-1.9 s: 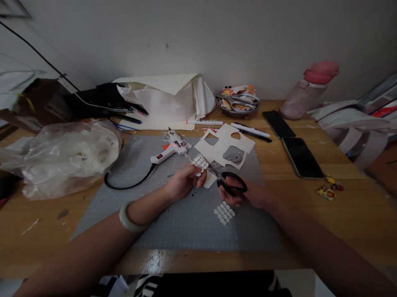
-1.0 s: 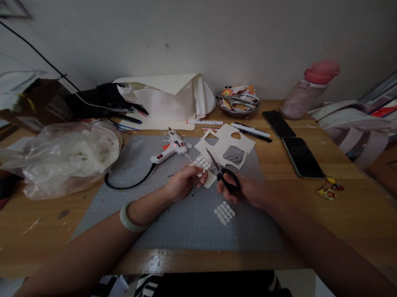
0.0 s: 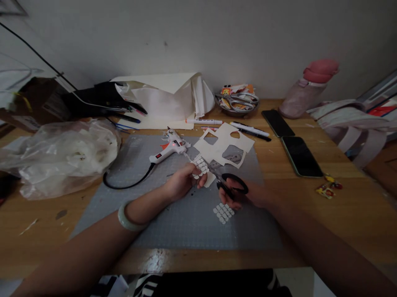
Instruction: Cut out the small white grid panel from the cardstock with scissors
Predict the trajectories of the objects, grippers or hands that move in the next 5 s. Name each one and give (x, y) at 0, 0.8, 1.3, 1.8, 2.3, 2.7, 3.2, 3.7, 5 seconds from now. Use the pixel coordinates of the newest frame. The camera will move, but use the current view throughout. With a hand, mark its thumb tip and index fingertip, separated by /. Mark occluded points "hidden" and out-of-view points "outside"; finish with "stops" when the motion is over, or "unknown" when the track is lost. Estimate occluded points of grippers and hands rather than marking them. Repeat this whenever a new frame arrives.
left hand: (202, 173)/(202, 182) (203, 174)/(202, 185) (201, 173)/(200, 184) (200, 169)/(199, 181) (200, 167)/(195, 177) (200, 167)/(195, 178) (209, 174)/(200, 184) (207, 174)/(204, 186) (204, 164)/(201, 181)

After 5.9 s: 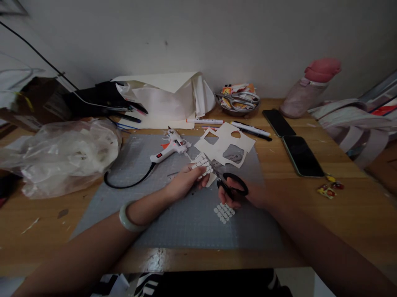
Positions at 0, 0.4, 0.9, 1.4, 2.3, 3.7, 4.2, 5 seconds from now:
small white grid panel: (202, 165) (201, 164) (200, 163) (200, 163) (207, 170) (207, 176) (204, 170) (201, 169)
left hand: (206, 168)/(202, 184) (205, 167)/(203, 181) (203, 162)/(195, 176) (203, 163)/(197, 178) (214, 170)/(205, 187) (210, 179)/(201, 193) (206, 172)/(203, 185) (206, 171)/(197, 182)

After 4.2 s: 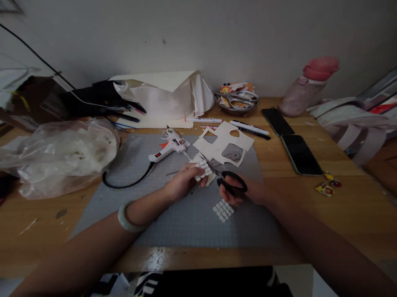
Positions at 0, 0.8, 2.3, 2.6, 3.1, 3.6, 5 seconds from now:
small white grid panel: (203, 169) (200, 168) (197, 161) (196, 161) (194, 159) (195, 158) (198, 161)
left hand: (205, 171)/(202, 184) (205, 170)/(195, 181) (200, 160)/(195, 175) (200, 159)/(195, 175) (196, 154)/(192, 171) (195, 152)/(190, 169) (201, 162)/(194, 175)

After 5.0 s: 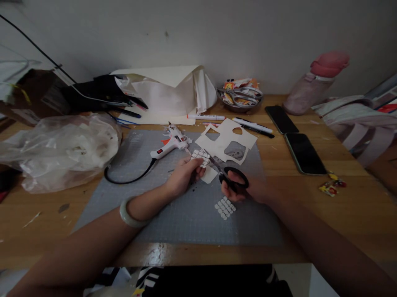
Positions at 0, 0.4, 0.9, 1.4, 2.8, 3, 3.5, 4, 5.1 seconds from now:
left hand: (203, 159)/(196, 172) (206, 161)/(197, 172) (207, 166)/(211, 171) (206, 161)/(204, 163) (205, 156)/(203, 168) (205, 155)/(204, 168) (207, 155)/(205, 168) (207, 155)/(204, 168) (216, 164)/(212, 179)

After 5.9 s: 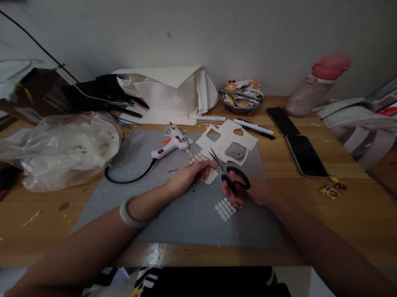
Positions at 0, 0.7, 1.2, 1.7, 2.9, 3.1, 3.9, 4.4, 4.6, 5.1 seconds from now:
small white grid panel: (200, 160) (204, 163) (204, 162) (203, 163) (202, 162) (202, 162) (205, 163) (210, 168) (210, 168) (207, 165)
left hand: (210, 161)/(215, 169) (208, 162)/(215, 174) (209, 162)/(211, 172) (211, 164)/(209, 176) (210, 164)/(200, 175) (209, 163)/(201, 175) (209, 162)/(202, 175) (215, 167)/(205, 181) (215, 167)/(205, 181) (213, 165)/(209, 169)
right hand: (227, 171)/(227, 195) (224, 175)/(225, 198) (224, 176)/(226, 199) (223, 178)/(226, 199) (223, 176)/(228, 200) (223, 176)/(228, 200) (223, 176)/(227, 199) (222, 175)/(226, 199) (223, 175)/(226, 199) (219, 176)/(224, 195)

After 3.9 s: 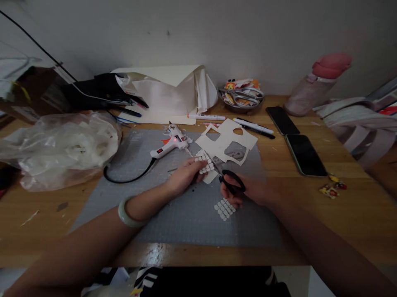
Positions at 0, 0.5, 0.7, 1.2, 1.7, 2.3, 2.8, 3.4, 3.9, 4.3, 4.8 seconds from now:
small white grid panel: (205, 163) (209, 167) (209, 167) (206, 164) (198, 154) (202, 157) (203, 163) (198, 152) (200, 156) (198, 156) (201, 159)
left hand: (208, 161)/(201, 174) (214, 166)/(205, 180) (215, 166)/(204, 180) (213, 165)/(208, 168) (200, 151)/(205, 165) (208, 159)/(203, 166) (207, 163)/(199, 163) (206, 154)/(205, 166) (210, 157)/(212, 170) (209, 157)/(211, 170) (212, 160)/(213, 176)
right hand: (222, 175)/(226, 199) (221, 175)/(225, 199) (222, 175)/(225, 199) (218, 176)/(223, 195) (224, 170)/(225, 193) (229, 169)/(222, 192) (225, 169)/(221, 193) (224, 172)/(221, 195) (222, 175)/(221, 197) stops

